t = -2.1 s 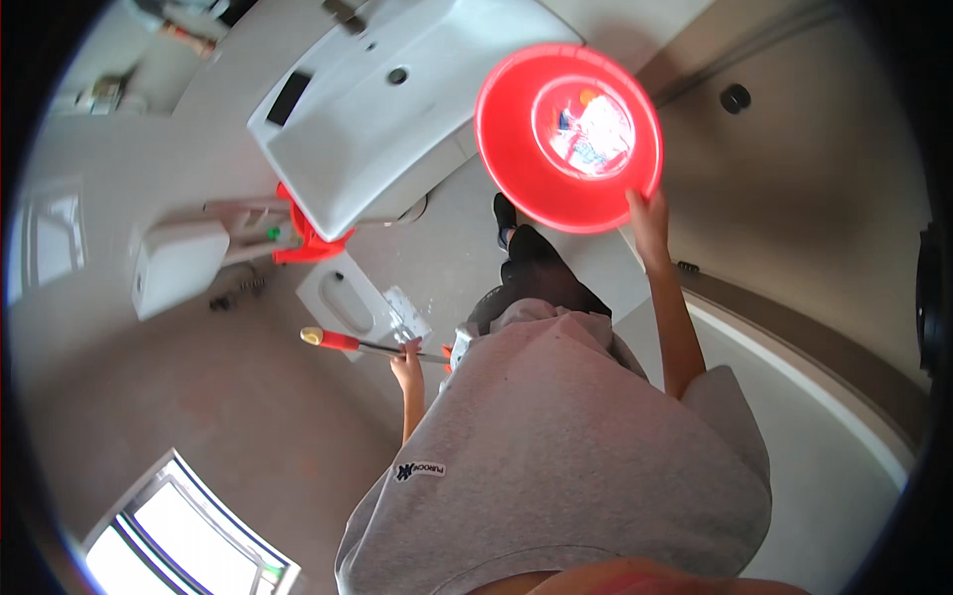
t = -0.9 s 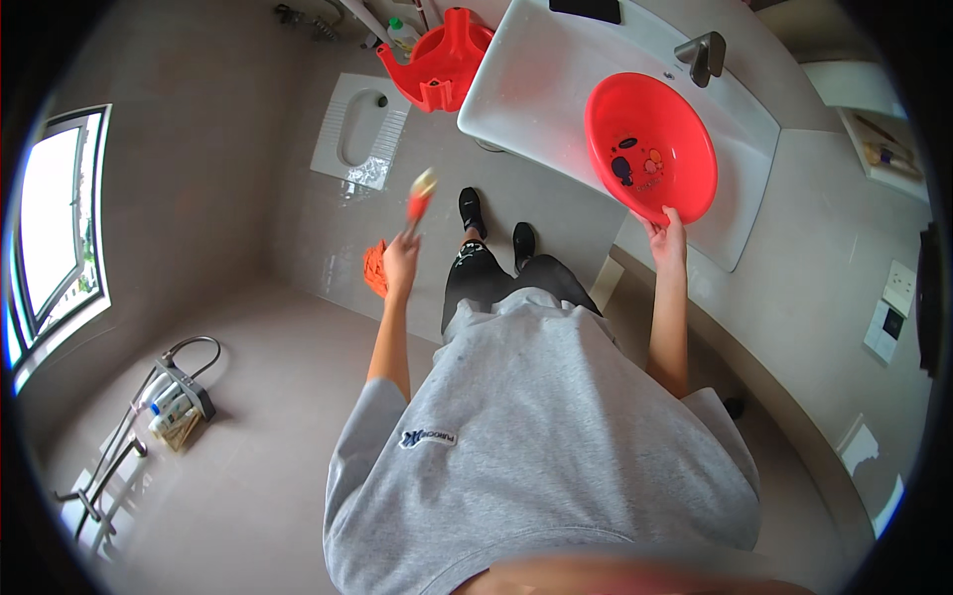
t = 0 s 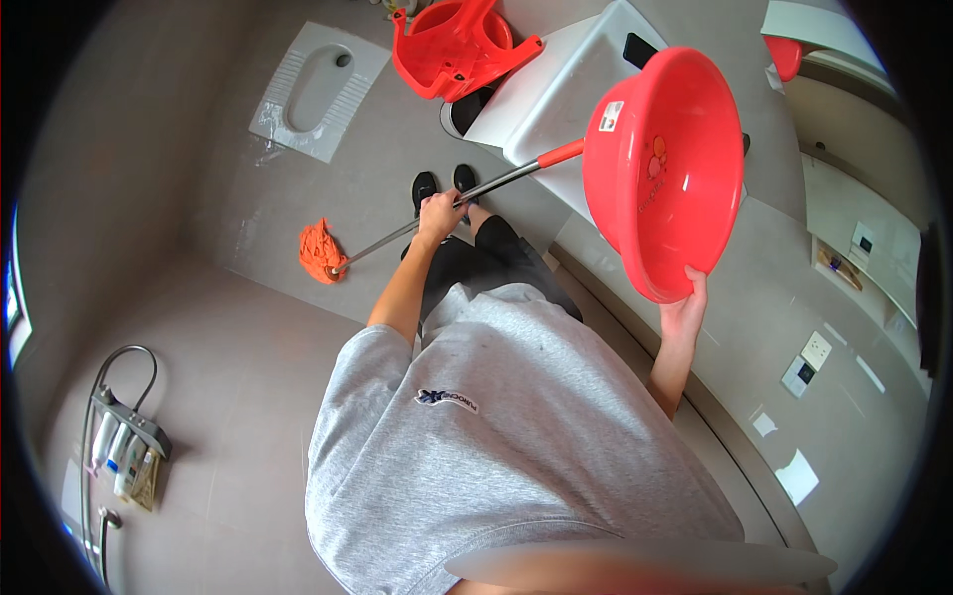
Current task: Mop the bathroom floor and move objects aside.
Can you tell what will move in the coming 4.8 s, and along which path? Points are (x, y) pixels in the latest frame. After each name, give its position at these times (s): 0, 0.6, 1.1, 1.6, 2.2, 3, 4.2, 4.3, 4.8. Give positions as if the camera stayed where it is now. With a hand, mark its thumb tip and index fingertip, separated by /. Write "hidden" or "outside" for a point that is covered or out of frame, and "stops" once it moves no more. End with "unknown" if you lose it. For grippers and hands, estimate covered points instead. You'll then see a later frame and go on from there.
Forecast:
red plastic basin: (663, 173) (683, 89) (646, 54) (602, 35) (489, 10) (467, 41) stops
mop with orange head: (439, 211) (433, 217) (451, 228) (451, 228) (451, 228) (451, 228) (414, 240) (415, 253) (423, 254)
red plastic stool: (459, 54) (459, 54) (459, 54) (445, 52) (342, 144) (346, 281) (523, 377) (519, 375) (501, 342)
left hand: (466, 205)/(457, 199) (431, 216)/(439, 205) (445, 191)/(452, 187) (431, 90)/(416, 101) (352, 224)/(339, 218) (388, 333)/(395, 323) (551, 329)/(547, 320) (545, 327)/(542, 319) (521, 302)/(515, 290)
right hand: (691, 264)/(686, 245) (721, 172)/(712, 153) (709, 145)/(704, 132) (701, 101)/(709, 92) (563, 27)/(562, 26) (463, 108)/(476, 107) (487, 149)/(470, 145) (500, 160)/(480, 154) (555, 217)/(552, 209)

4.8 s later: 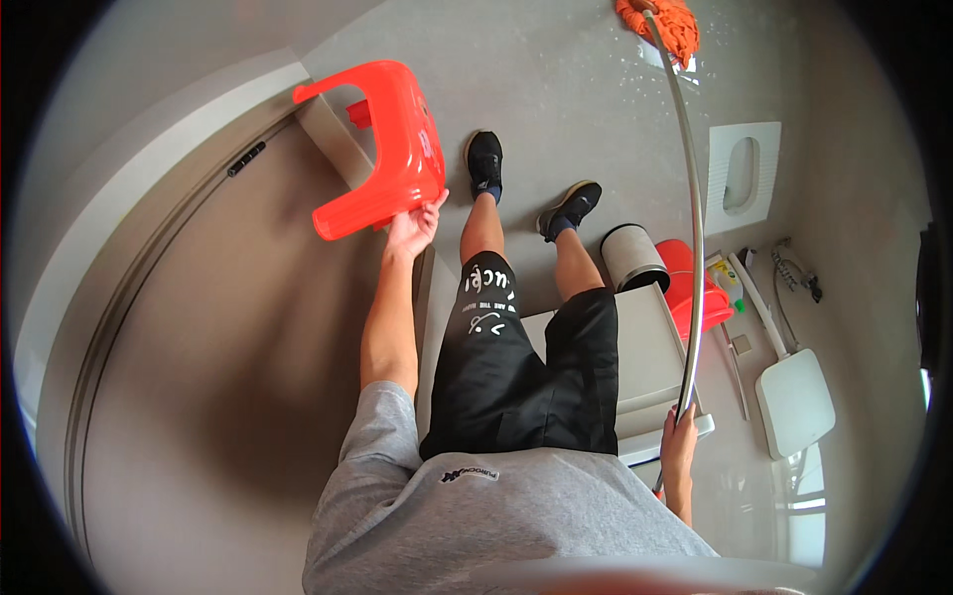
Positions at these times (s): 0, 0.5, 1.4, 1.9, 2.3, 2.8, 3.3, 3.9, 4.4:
mop with orange head: (695, 208) (684, 199) (692, 217) (686, 231) (684, 229) (681, 222) (679, 197) (692, 184) (680, 206)
red plastic stool: (384, 149) (389, 130) (404, 183) (400, 157) (420, 120) (370, 145) (376, 137) (395, 163) (372, 153)
left hand: (411, 190)/(438, 189) (411, 166)/(440, 172) (381, 226)/(388, 234) (406, 235)/(392, 220) (430, 191)/(388, 171) (351, 152)/(349, 163) (347, 176)/(361, 167) (376, 210)/(397, 197) (414, 198)/(429, 201)
right hand: (675, 410)/(682, 410) (665, 411)/(673, 410) (659, 407)/(667, 409) (648, 407)/(655, 409) (643, 408)/(651, 407) (652, 410)/(660, 410) (656, 409)/(663, 409) (673, 428)/(679, 422) (679, 432)/(683, 423)

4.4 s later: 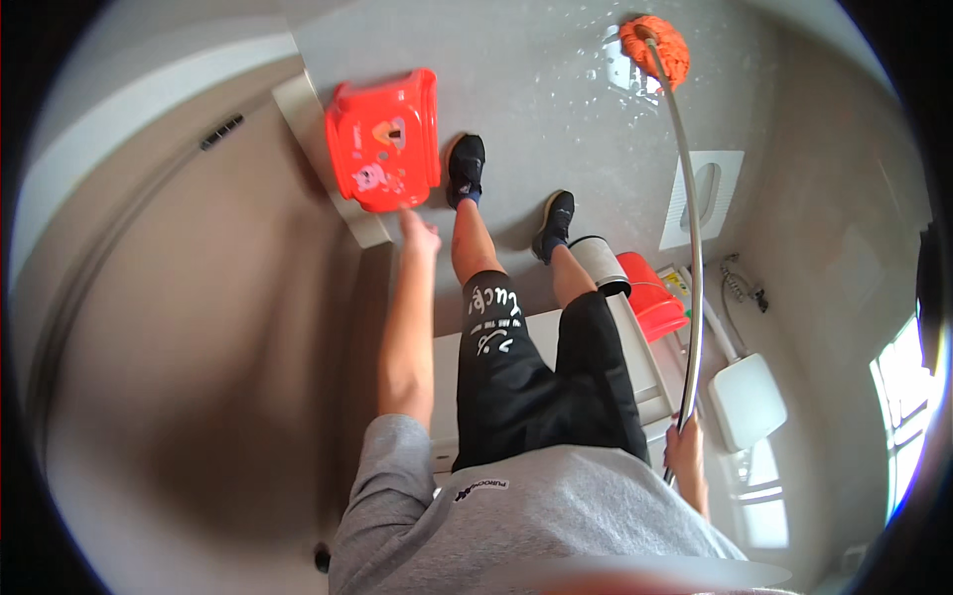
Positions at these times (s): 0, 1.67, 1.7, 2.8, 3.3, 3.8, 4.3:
mop with orange head: (695, 238) (817, 372) (816, 377) (803, 390) (811, 381) (803, 382) (797, 379)
left hand: (422, 195)/(431, 200) (816, 295)/(821, 298) (816, 302)/(821, 306) (807, 341)/(804, 342) (817, 218)/(806, 208) (809, 220)/(796, 210) (813, 284)/(802, 273)
right hand: (678, 433)/(680, 425) (810, 492)/(806, 490) (807, 494)/(803, 493) (805, 474)/(802, 473) (800, 422)/(793, 420) (784, 414)/(779, 421) (796, 416)/(787, 420)

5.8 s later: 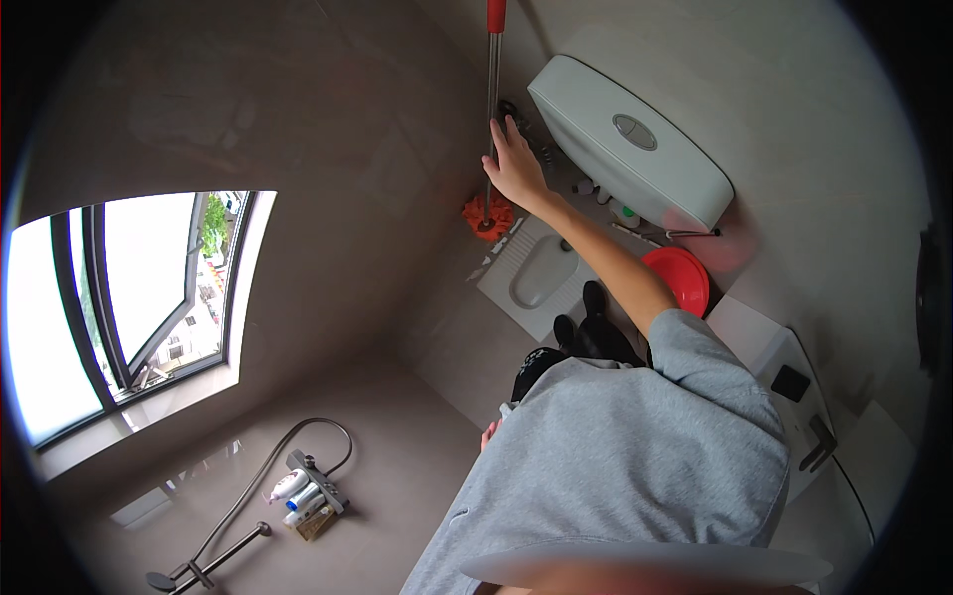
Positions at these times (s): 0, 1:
right hand: (487, 157)/(499, 121) (683, 243)/(700, 240)

